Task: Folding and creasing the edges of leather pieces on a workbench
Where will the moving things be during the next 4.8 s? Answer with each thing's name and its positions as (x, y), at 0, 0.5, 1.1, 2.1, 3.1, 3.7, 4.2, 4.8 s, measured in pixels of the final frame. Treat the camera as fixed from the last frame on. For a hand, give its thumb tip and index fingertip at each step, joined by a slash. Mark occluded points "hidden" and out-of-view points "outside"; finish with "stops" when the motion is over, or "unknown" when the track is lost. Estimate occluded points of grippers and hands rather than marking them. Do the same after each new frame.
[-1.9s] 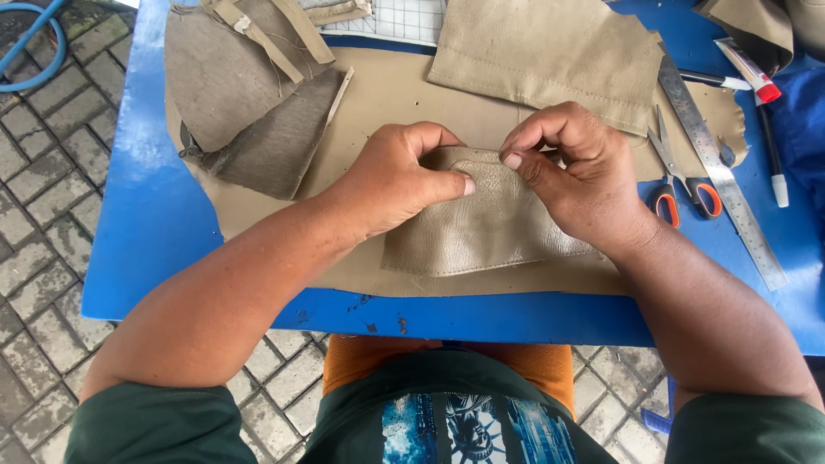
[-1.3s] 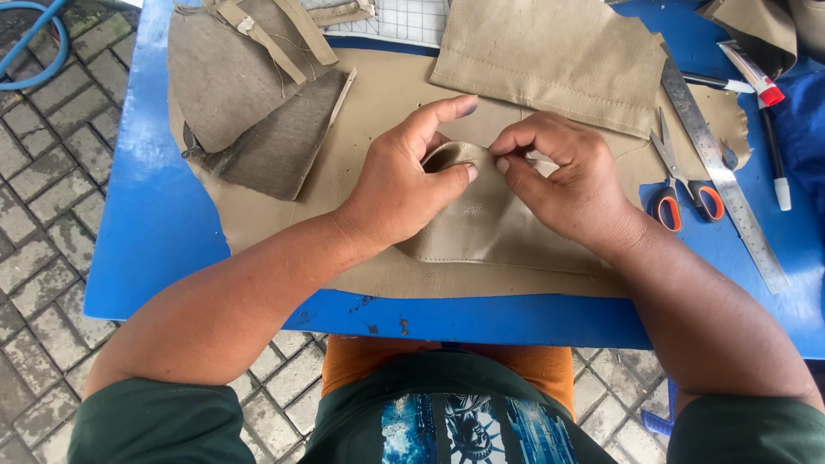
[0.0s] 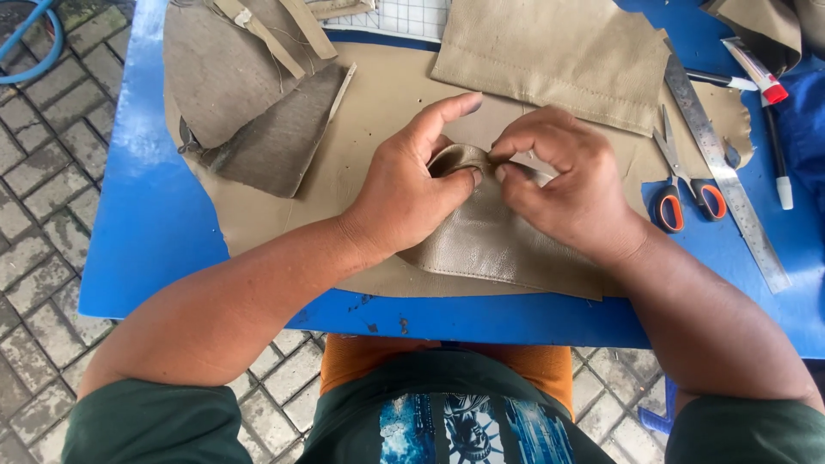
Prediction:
tan rectangular leather piece: (492, 229) (492, 222) (492, 213) (495, 211) (503, 206) (506, 217) (502, 202) (496, 211)
left hand: (472, 174)/(482, 99) (477, 176)/(484, 101) (471, 167)/(478, 92) (475, 171)/(479, 93) (469, 162)/(479, 105) (467, 134)/(425, 164) (466, 141)/(471, 123) (474, 144)/(478, 145)
right hand: (506, 165)/(494, 157) (517, 162)/(508, 165) (518, 154)/(522, 146) (522, 149)/(515, 150) (516, 150)/(516, 112) (506, 164)/(508, 127) (518, 141)/(524, 128) (513, 149)/(510, 136)

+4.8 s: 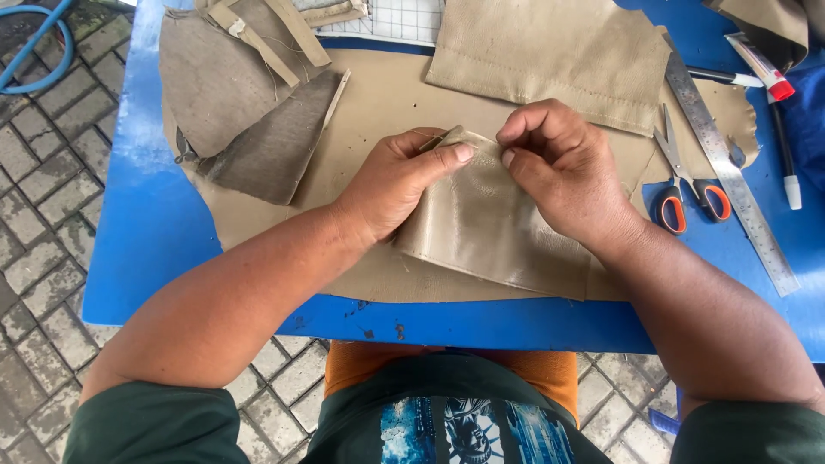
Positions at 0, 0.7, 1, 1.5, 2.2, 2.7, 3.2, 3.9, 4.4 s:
tan rectangular leather piece: (492, 217) (485, 231) (487, 236) (484, 243) (481, 235) (483, 232) (483, 231) (485, 226) (485, 219)
left hand: (468, 150)/(473, 151) (475, 181)/(436, 194) (473, 181)/(468, 184) (472, 186)/(466, 193) (471, 181)/(434, 193) (474, 180)/(437, 194) (477, 178)/(444, 195) (480, 180)/(437, 194) (473, 167)/(438, 186)
right hand: (509, 154)/(505, 141) (493, 161)/(493, 163) (502, 157)/(508, 162) (498, 161)/(500, 175) (501, 160)/(504, 165) (499, 157)/(495, 164) (496, 156)/(498, 163) (513, 163)/(510, 166) (505, 162)/(507, 146)

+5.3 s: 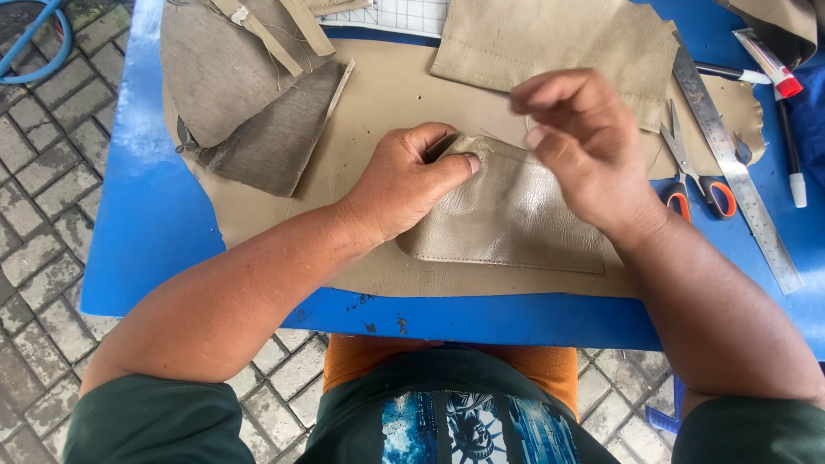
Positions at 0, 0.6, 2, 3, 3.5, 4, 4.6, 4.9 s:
tan rectangular leather piece: (503, 206) (498, 218) (503, 235) (499, 231) (497, 248) (500, 234) (493, 231) (494, 218)
left hand: (475, 162)/(464, 172) (470, 142)/(429, 171) (477, 182)/(447, 195) (476, 176)/(463, 186) (478, 189)/(437, 197) (488, 174)/(454, 192) (496, 179)/(446, 196) (481, 165)/(435, 184)
right hand: (530, 133)/(537, 107) (501, 156)/(518, 119) (498, 166)/(490, 169) (507, 159)/(507, 164) (500, 167)/(501, 173) (515, 157)/(508, 164) (526, 167)/(521, 167) (516, 153)/(513, 145)

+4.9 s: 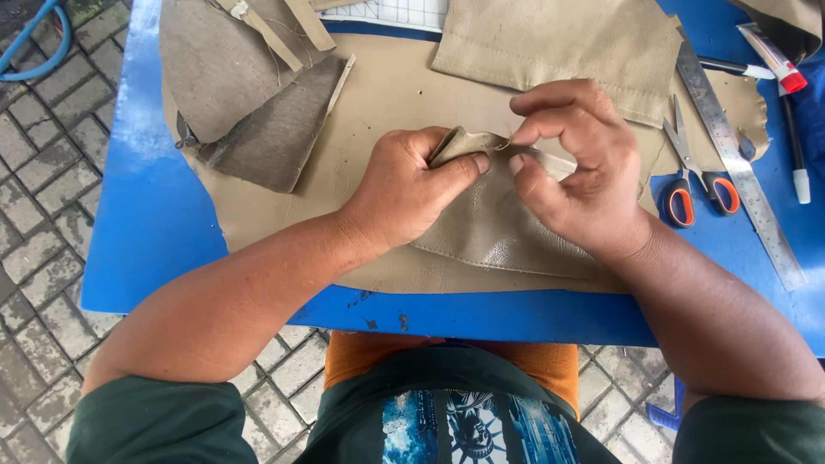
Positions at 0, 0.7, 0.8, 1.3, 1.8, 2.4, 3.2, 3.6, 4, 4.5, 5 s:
tan rectangular leather piece: (498, 217) (503, 225) (501, 230) (505, 217) (508, 217) (506, 222) (507, 222) (514, 214) (507, 209) (505, 199) (499, 210)
left hand: (485, 163)/(439, 182) (488, 170)/(448, 182) (491, 175)/(454, 190) (484, 159)/(450, 183) (484, 160)/(440, 179) (486, 166)/(444, 180) (486, 164)/(447, 182) (482, 161)/(467, 175) (476, 144)/(460, 150) (459, 113)/(459, 116) (459, 136)/(475, 107)
right hand: (521, 151)/(518, 143) (519, 154)/(513, 152) (506, 153)/(508, 149) (532, 147)/(529, 133) (555, 140)/(542, 135) (512, 148)/(515, 150) (511, 152)/(510, 144) (574, 98)/(566, 97) (504, 168)/(497, 154) (515, 165)/(511, 145) (498, 174)/(490, 150)

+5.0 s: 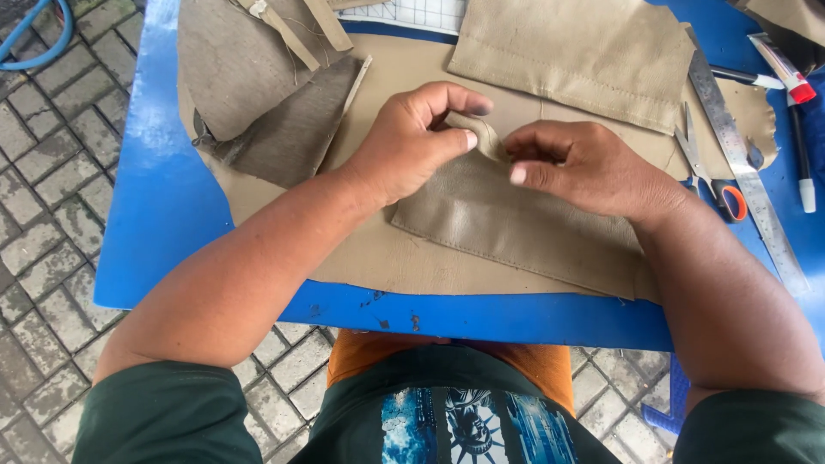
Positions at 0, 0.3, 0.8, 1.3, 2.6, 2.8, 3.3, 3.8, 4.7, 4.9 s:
tan rectangular leather piece: (511, 213) (520, 211) (520, 212) (527, 204) (525, 168) (529, 169) (533, 137) (529, 171) (550, 184) (544, 189)
left hand: (473, 139)/(489, 110) (484, 141)/(499, 89) (484, 159)/(491, 74) (479, 150)/(495, 76) (406, 180)/(441, 165) (414, 170)/(434, 162) (441, 174)/(441, 156) (480, 175)/(473, 175) (457, 137)/(408, 156) (439, 138)/(402, 151)
right hand: (510, 177)/(502, 153) (518, 149)/(517, 142) (539, 130)/(529, 110) (558, 102)/(550, 113) (546, 128)/(546, 113) (548, 119)/(548, 111) (511, 171)/(525, 175) (516, 185)/(521, 132) outside/(805, 5) outside

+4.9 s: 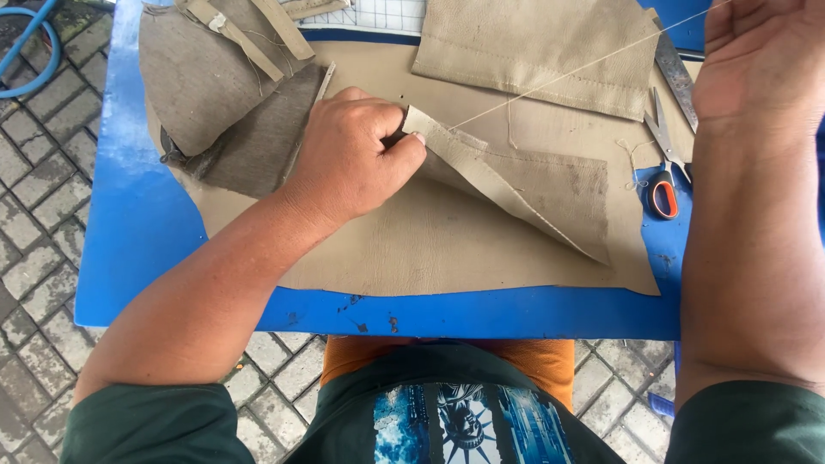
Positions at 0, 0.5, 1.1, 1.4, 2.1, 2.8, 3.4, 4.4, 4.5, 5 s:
tan rectangular leather piece: (513, 183) (503, 190) (415, 99) (435, 141) (458, 206) (468, 205) (468, 223) (474, 238) (471, 239) (491, 80)
left hand: (406, 139)/(369, 154) (391, 145)/(360, 157) (291, 2)/(243, 59) (312, 102)/(338, 114) (348, 110)/(405, 90) (406, 123)/(439, 82) (423, 163)/(448, 92) (459, 180)/(425, 206) (459, 179)/(413, 198) (448, 185)/(427, 202)
right hand: outside (536, 125)/(526, 57) (540, 134)/(531, 130) (601, 183)/(572, 157) (482, 167)/(471, 143) (496, 160)/(489, 146) (495, 186)/(477, 164) (489, 172)/(477, 138) (488, 170)/(476, 132) (545, 115)/(540, 141)

